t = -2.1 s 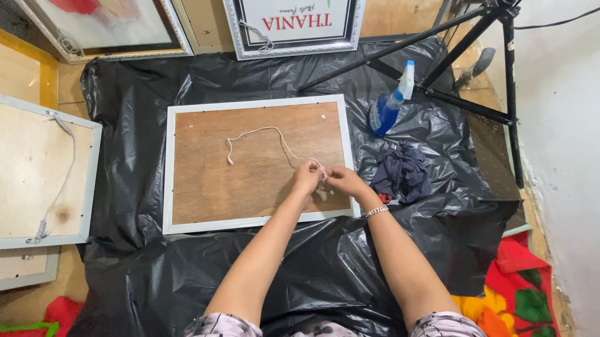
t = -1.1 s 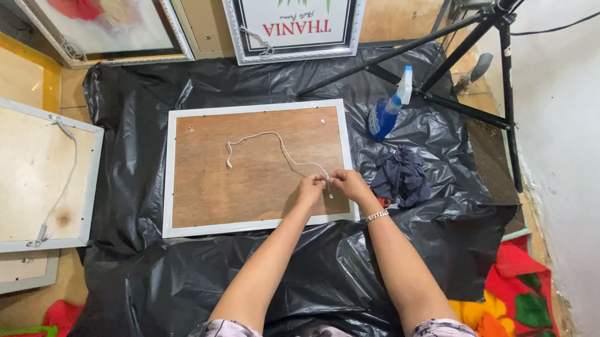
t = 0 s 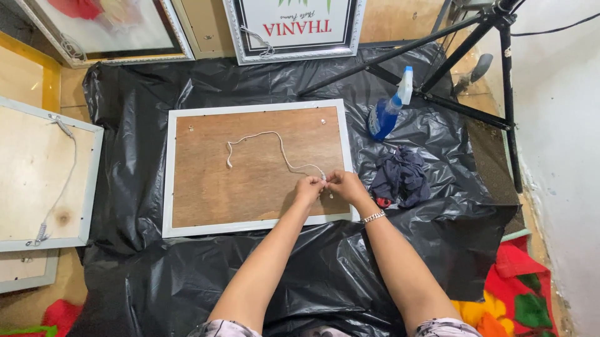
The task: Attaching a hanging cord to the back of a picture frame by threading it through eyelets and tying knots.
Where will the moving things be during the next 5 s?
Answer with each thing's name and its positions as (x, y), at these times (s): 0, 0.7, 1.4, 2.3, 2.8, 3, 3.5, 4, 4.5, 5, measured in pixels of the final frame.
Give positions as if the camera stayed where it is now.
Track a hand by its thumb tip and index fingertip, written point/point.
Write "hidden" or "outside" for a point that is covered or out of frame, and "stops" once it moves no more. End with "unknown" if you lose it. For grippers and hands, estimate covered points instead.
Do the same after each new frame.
white hanging cord: (280, 139) (282, 139) (282, 138) (280, 138) (282, 138) (283, 142) (286, 132) (261, 159) (248, 183) (293, 181)
left hand: (324, 182)/(323, 181) (323, 184)/(322, 184) (324, 179)/(320, 183) (325, 164)/(326, 170) (316, 157)/(316, 160) (310, 149)/(309, 151) (303, 145)/(307, 148) (215, 132)/(223, 135) (171, 154)/(177, 153) (303, 158)/(305, 160)
right hand: (327, 188)/(326, 182) (327, 186)/(327, 187) (323, 184)/(327, 164) (324, 178)/(330, 166) (324, 183)/(325, 183) (326, 190)/(326, 187) (325, 182)/(321, 178) (356, 158)/(351, 160) (437, 148)/(433, 148) (307, 156)/(306, 166)

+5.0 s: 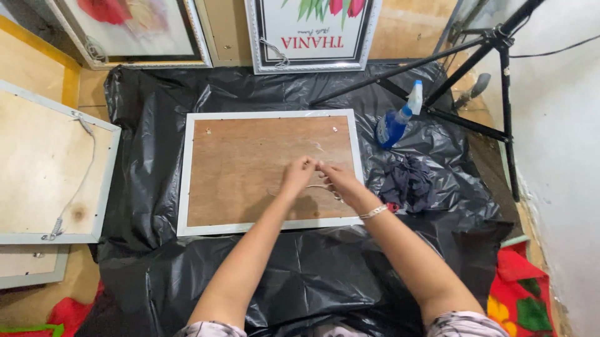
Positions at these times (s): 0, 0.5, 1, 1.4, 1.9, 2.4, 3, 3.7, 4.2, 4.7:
white hanging cord: (305, 185) (277, 179) (277, 168) (276, 169) (277, 171) (278, 171) (280, 172) (330, 125) (338, 160) (334, 163)
left hand: (315, 163)/(316, 165) (319, 168)/(319, 169) (325, 146)/(324, 145) (330, 129)/(329, 128) (333, 132)/(330, 132) (332, 130)/(334, 130) (329, 124)/(329, 125) (248, 92)/(247, 94) (330, 183)/(329, 183) (331, 156)/(326, 157)
right hand: (319, 161)/(317, 171) (334, 137)/(327, 141) (340, 133)/(343, 132) (337, 137)/(339, 137) (337, 136)/(339, 137) (335, 136)/(338, 135) (345, 134)/(340, 129) (339, 143)/(338, 141) (341, 141)/(339, 144) (339, 161)/(339, 160)

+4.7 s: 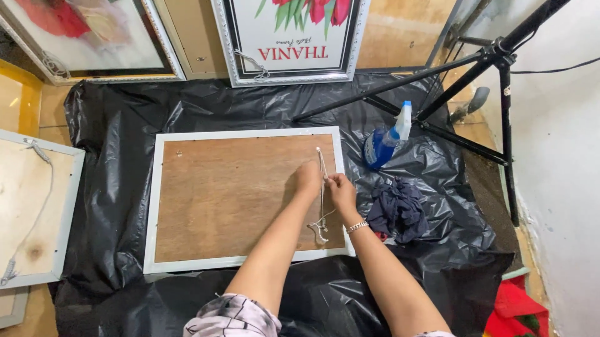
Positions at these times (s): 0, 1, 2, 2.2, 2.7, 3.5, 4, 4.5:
white hanging cord: (323, 183) (319, 187) (321, 183) (321, 182) (321, 182) (322, 183) (324, 177) (334, 156)
left hand: (321, 175)/(315, 175) (316, 173)/(318, 171) (319, 172)/(319, 169) (317, 171)/(315, 169) (316, 171)/(316, 171) (315, 173)/(317, 170) (323, 169)/(325, 169) (334, 149)/(334, 148)
right hand: (329, 180)/(328, 179) (321, 186)/(323, 183) (327, 170)/(327, 169) (321, 164)/(323, 164) (317, 164)/(321, 163) (320, 166)/(319, 163) (342, 207)/(352, 205) (350, 191)/(350, 190)

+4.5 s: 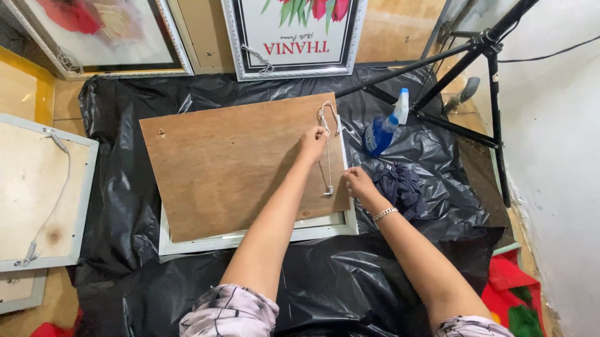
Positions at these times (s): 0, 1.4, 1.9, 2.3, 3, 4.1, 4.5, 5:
white hanging cord: (328, 140) (319, 165) (319, 164) (311, 161) stops
brown wooden backing board: (249, 167) (254, 191) stops
left hand: (328, 134)/(328, 134) (315, 158)/(316, 158) (317, 159)/(317, 159) (312, 173)/(307, 161) (280, 235)/(284, 216) (289, 229)/(284, 220) (281, 238)/(282, 246) (258, 233)/(268, 238)
right hand: (344, 174)/(344, 174) (337, 199)/(338, 182) (332, 197)/(338, 179) (325, 204)/(331, 188) (327, 201)/(335, 184) (332, 201)/(348, 184) (339, 190)/(348, 193) (347, 188)/(355, 196)

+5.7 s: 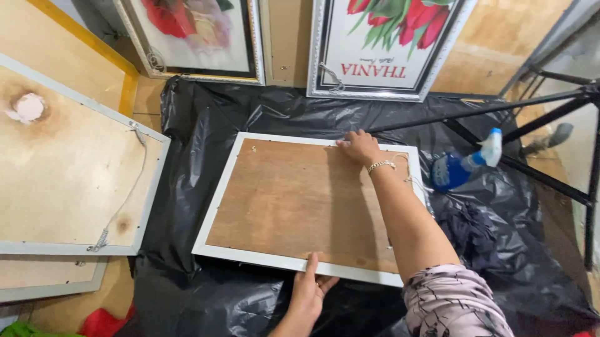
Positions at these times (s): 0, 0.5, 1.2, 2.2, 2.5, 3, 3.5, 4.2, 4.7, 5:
white hanging cord: (405, 173) (405, 173) (405, 173) (405, 173) (405, 173) (405, 173) (405, 173) (265, 233) (257, 245) (262, 232)
white picture frame: (317, 204) (327, 210) (293, 195) (329, 220) (329, 212) (332, 212) stops
brown wooden backing board: (317, 204) (327, 210) (293, 195) (329, 220) (329, 212) (332, 212) stops
left hand: (312, 257)/(322, 257) (302, 255)/(310, 258) (228, 171)/(212, 173) (318, 149)/(319, 148) (324, 145)/(327, 145) (342, 171)/(340, 160) (341, 268)/(343, 255) (264, 254)/(259, 240) (286, 287)/(286, 282) (266, 238)/(268, 239)
right hand: (338, 141)/(347, 137) (345, 144)/(364, 142) (366, 207)/(370, 214) (344, 285)/(329, 291) (339, 276)/(327, 283) (334, 270)/(322, 275) (341, 284)/(339, 278) (318, 306)/(318, 295) (278, 240)/(280, 248) (288, 236)/(289, 230)

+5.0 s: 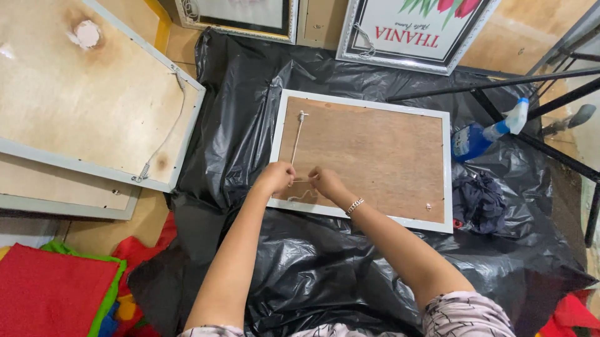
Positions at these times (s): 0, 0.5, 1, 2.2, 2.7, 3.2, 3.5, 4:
white hanging cord: (292, 170) (294, 162) (293, 153) (292, 163) stops
left hand: (292, 180)/(293, 181) (289, 178)/(285, 174) (290, 167)/(291, 164) (292, 164)/(292, 163) stops
right hand: (311, 182)/(311, 177) (305, 168)/(305, 163) (294, 154)/(295, 147) (289, 176)/(290, 172) (293, 170)/(296, 171) (311, 178)/(311, 185) (331, 168)/(334, 162) (293, 165)/(297, 165)

